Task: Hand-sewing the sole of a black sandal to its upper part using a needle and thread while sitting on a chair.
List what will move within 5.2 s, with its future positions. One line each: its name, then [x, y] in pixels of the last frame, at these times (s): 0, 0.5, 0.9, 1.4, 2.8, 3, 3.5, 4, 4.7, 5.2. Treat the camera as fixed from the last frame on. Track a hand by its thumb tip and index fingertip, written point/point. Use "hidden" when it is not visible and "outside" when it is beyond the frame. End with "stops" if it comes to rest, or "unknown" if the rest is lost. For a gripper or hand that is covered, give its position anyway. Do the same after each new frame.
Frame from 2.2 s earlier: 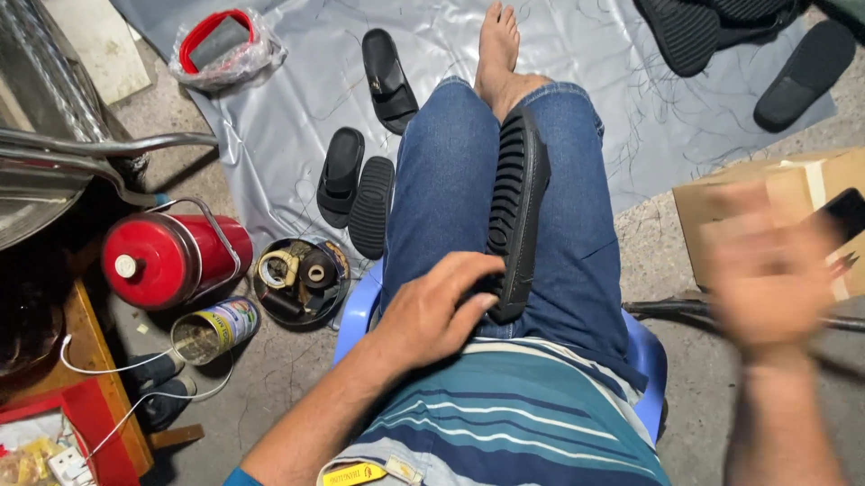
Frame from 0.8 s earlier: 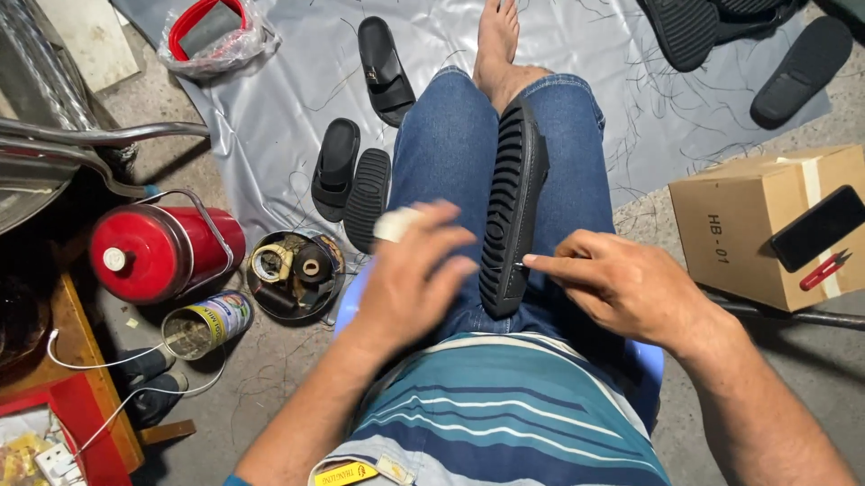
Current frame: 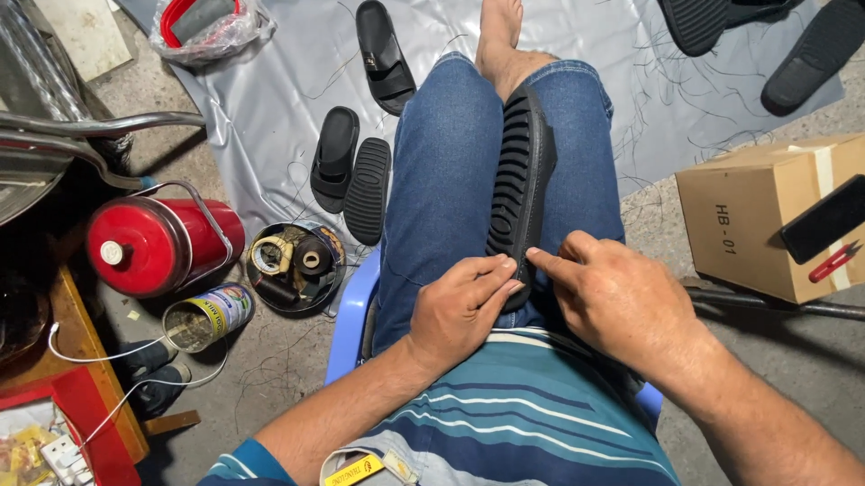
sewing awl needle with thread: hidden hidden hidden [510, 253] [598, 258] [581, 257] [557, 262] hidden hidden [563, 254]
left hand: [516, 285]/[514, 264] [514, 285]/[515, 261] [519, 297]/[512, 265] [508, 299]/[511, 271] [531, 264]/[537, 258] [525, 261]/[529, 254] [518, 305]/[521, 297] [509, 304]/[517, 298] [445, 343]/[467, 353] [485, 274]/[507, 247]
right hand: [559, 287]/[533, 254] [541, 269]/[533, 258] [568, 286]/[538, 256] [545, 272]/[538, 255] [614, 281]/[586, 225] [551, 263]/[538, 247] [551, 279]/[551, 268] [658, 248]/[637, 208] [538, 249]/[530, 237] [536, 244]/[531, 237]

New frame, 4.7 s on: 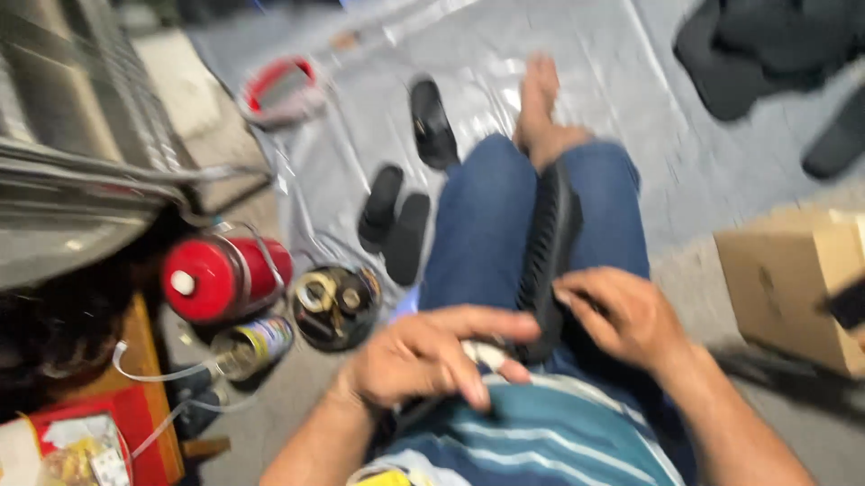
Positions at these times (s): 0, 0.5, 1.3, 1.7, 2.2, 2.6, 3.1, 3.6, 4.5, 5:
sewing awl needle with thread: hidden [589, 306] [560, 302] [560, 303] [555, 301] [550, 301] [544, 301] [568, 313] [617, 337] [619, 320]
left hand: [478, 378]/[497, 388] [515, 320]/[537, 297] [544, 326]/[545, 293] [545, 324]/[542, 303] [541, 326]/[541, 305] [539, 327]/[543, 310] [540, 327]/[554, 320] [524, 325]/[575, 296] [550, 321]/[558, 314] [535, 344]/[548, 327]
right hand: [566, 300]/[559, 289] [564, 296]/[559, 289] [601, 323]/[569, 306] [600, 325]/[566, 305] [580, 319]/[561, 303] [582, 317]/[570, 303] [577, 329]/[562, 304] [597, 345]/[570, 308] [584, 328]/[580, 332] [857, 258]/[847, 275]

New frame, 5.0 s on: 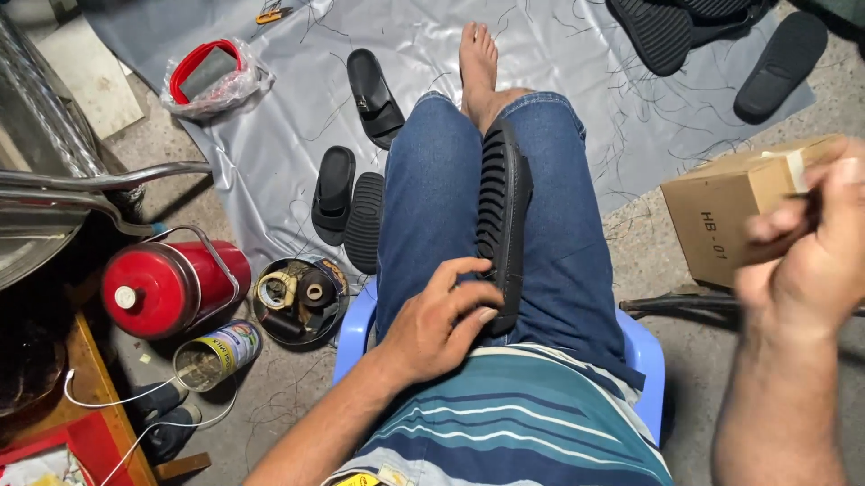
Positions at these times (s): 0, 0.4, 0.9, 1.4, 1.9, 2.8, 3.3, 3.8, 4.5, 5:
sewing awl needle with thread: [568, 278] [569, 265] [554, 261] [511, 264] [512, 266] hidden hidden hidden hidden [556, 270]
left hand: [488, 311]/[498, 293] [476, 348]/[496, 354] [465, 297]/[495, 260] [437, 268]/[434, 244] [496, 294]/[490, 268] [498, 300]/[496, 273] [483, 282]/[494, 273] [467, 275]/[483, 222] [507, 292]/[513, 247] [500, 277]/[504, 275]
right hand: [775, 188]/[767, 206] [540, 261]/[535, 253] [532, 258]/[527, 255] [557, 284]/[517, 259] [552, 283]/[513, 260] [531, 276]/[520, 261] [538, 291]/[510, 265] [539, 294]/[513, 265] [615, 291]/[567, 246] [525, 280]/[515, 278]

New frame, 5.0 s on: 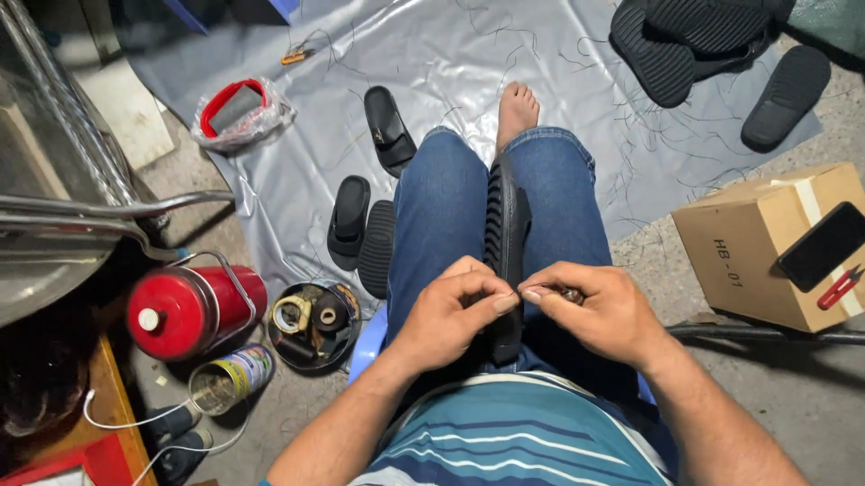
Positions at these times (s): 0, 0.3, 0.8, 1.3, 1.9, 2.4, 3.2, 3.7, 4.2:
sewing awl needle with thread: [564, 292] [534, 288] [542, 286] [550, 284] [561, 296] [519, 291] hidden hidden hidden
left hand: [508, 298]/[512, 297] [503, 327]/[507, 321] [479, 321]/[485, 296] [450, 411]/[468, 427] [468, 300]/[487, 275] [470, 308]/[467, 270] [507, 319]/[504, 293] [515, 324]/[509, 293] [480, 330]/[489, 329]
right hand: [533, 302]/[523, 300] [540, 301]/[540, 295] [738, 225]/[729, 203] [534, 283]/[525, 271] [537, 296]/[526, 283] [566, 310]/[526, 285] [550, 317]/[525, 281] [534, 285]/[527, 280] [547, 308]/[530, 282]

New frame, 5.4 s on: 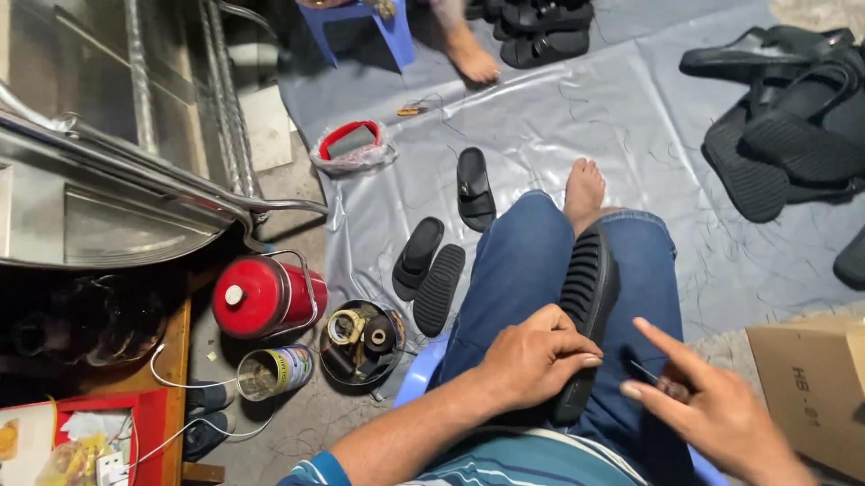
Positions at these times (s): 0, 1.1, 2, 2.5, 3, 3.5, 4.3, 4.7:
sewing awl needle with thread: [650, 375] hidden [646, 360] [617, 347] [595, 342] [591, 342] [584, 343] [581, 344]
left hand: [594, 361]/[599, 356] [549, 366]/[566, 340] [546, 362]/[584, 342] [496, 295]/[484, 322] [565, 356]/[564, 322] [579, 366]/[583, 344] [540, 365]/[553, 355] [570, 360]/[584, 350]
right hand: [633, 392]/[631, 330] [690, 355]/[709, 308] [619, 356]/[616, 348] [660, 384]/[625, 346] [634, 368]/[598, 339] [628, 367]/[601, 338] [618, 369]/[606, 351] [623, 376]/[602, 346]

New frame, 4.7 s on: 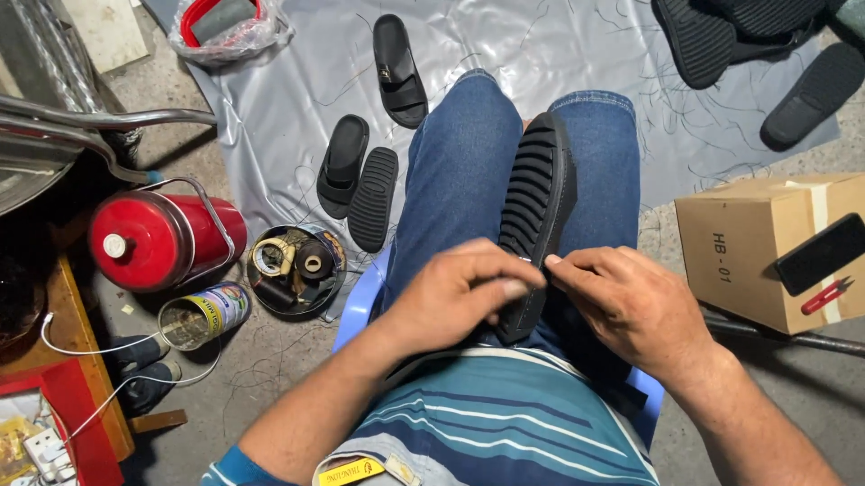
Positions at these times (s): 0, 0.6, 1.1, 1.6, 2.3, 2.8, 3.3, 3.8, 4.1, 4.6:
sewing awl needle with thread: [527, 261] [577, 275] [622, 288] [619, 277] [574, 286] [584, 276] [596, 264] [600, 283] [570, 268] [549, 258]
left hand: [517, 288]/[532, 274] [528, 287]/[558, 251] [551, 279]/[553, 264] [530, 271]/[544, 249] [532, 300]/[542, 293] [500, 282]/[512, 246] [531, 335]/[545, 275] [465, 262]/[488, 241] [418, 225]/[420, 209] [532, 290]/[527, 257]
right hand: [572, 290]/[550, 262] [653, 318]/[614, 259] [606, 304]/[600, 235] [593, 284]/[587, 270] [560, 295]/[559, 290] [621, 286]/[621, 250] [559, 248]/[557, 244] [577, 289]/[567, 261] [612, 300]/[579, 265] [594, 283]/[556, 254]

